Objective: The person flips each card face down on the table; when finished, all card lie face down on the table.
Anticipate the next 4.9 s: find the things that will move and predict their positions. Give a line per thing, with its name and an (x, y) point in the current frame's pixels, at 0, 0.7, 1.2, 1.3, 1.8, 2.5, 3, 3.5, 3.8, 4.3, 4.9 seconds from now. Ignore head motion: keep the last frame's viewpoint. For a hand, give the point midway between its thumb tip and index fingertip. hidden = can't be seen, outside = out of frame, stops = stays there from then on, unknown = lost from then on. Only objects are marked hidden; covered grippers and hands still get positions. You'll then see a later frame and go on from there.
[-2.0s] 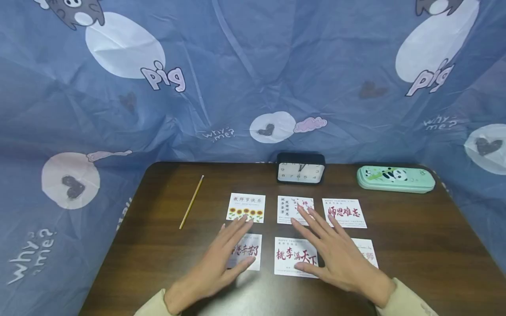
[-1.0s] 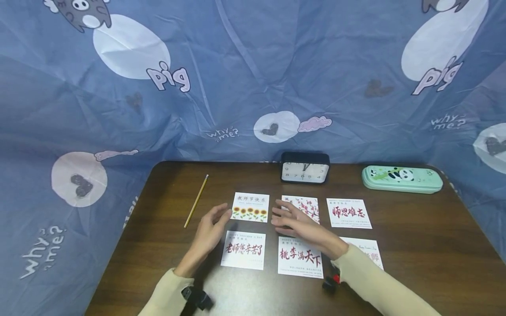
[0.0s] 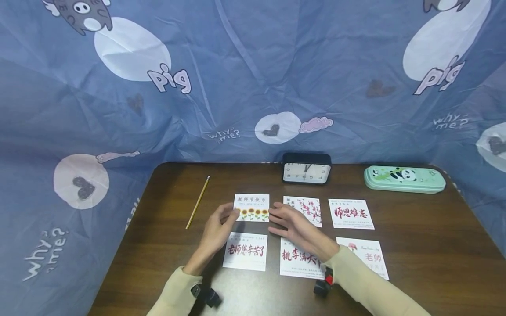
left hand: (234, 205) (247, 208) (251, 205) (250, 203) (238, 199) (232, 204) (232, 204) (231, 204) (234, 206) (256, 209) (276, 212)
right hand: (272, 204) (271, 198) (260, 200) (258, 201) (259, 208) (266, 210) (267, 211) (270, 209) (275, 207) (294, 209) (321, 210)

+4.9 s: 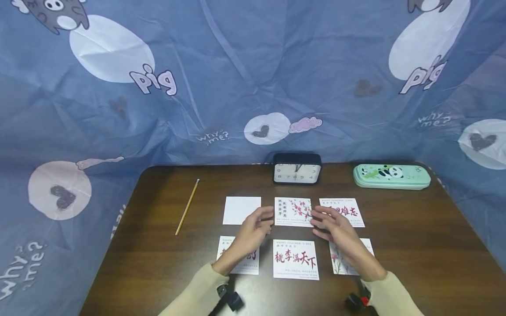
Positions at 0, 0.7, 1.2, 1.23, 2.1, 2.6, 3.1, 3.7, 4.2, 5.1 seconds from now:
left hand: (268, 213) (271, 212) (273, 214) (274, 214) (290, 207) (278, 203) (272, 205) (272, 207) (275, 208) (255, 214)
right hand: (312, 210) (315, 214) (314, 211) (314, 210) (291, 209) (296, 206) (306, 205) (308, 206) (307, 207) (297, 214)

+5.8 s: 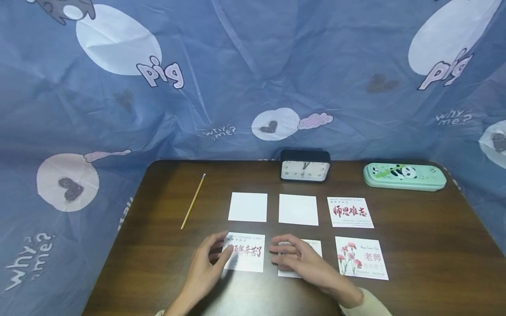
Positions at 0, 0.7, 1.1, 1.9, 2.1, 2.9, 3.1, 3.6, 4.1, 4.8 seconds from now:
left hand: (230, 236) (227, 240) (229, 241) (247, 248) (245, 247) (225, 243) stops
right hand: (270, 242) (261, 249) (266, 243) (247, 248) (247, 248) (263, 238) (265, 240) (267, 241) (267, 242) (271, 241)

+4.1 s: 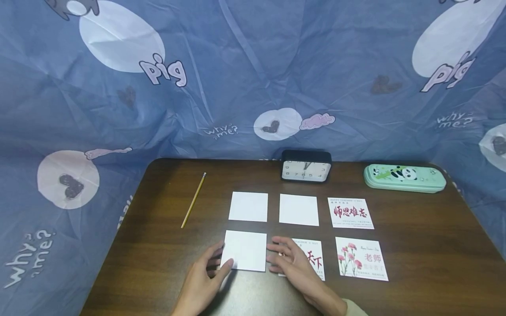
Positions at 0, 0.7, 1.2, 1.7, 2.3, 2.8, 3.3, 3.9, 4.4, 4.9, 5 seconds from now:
left hand: (228, 246) (227, 246) (245, 242) (270, 251) (279, 254) (280, 255) (282, 256) (282, 255) (282, 255) (284, 258) (285, 259)
right hand: (268, 242) (272, 241) (292, 238) (315, 242) (323, 250) stops

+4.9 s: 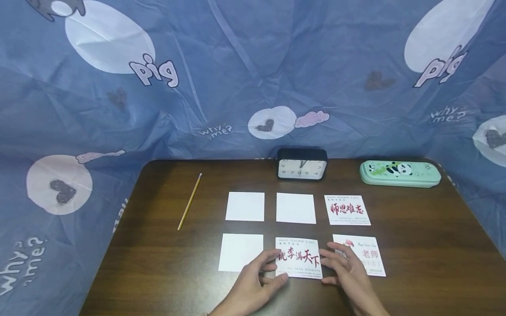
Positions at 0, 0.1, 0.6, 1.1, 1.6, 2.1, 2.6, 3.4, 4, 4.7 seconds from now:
left hand: (282, 257) (282, 258) (289, 255) (290, 253) (277, 247) (276, 249) (273, 246) (276, 247) (297, 235) (327, 215)
right hand: (320, 246) (321, 246) (309, 249) (298, 250) (311, 245) (315, 244) (315, 243) (315, 242) (336, 228) (364, 214)

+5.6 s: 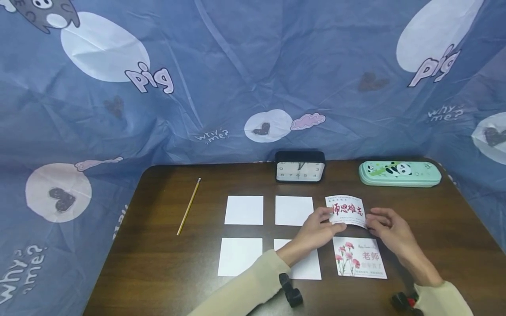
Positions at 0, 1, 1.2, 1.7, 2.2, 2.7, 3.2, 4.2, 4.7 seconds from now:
left hand: (333, 213) (338, 211) (336, 205) (330, 201) (323, 203) (324, 206) (325, 207) (324, 216) (328, 231)
right hand: (361, 212) (365, 199) (357, 199) (340, 205) (352, 203) (356, 203) (358, 204) (369, 224) (371, 242)

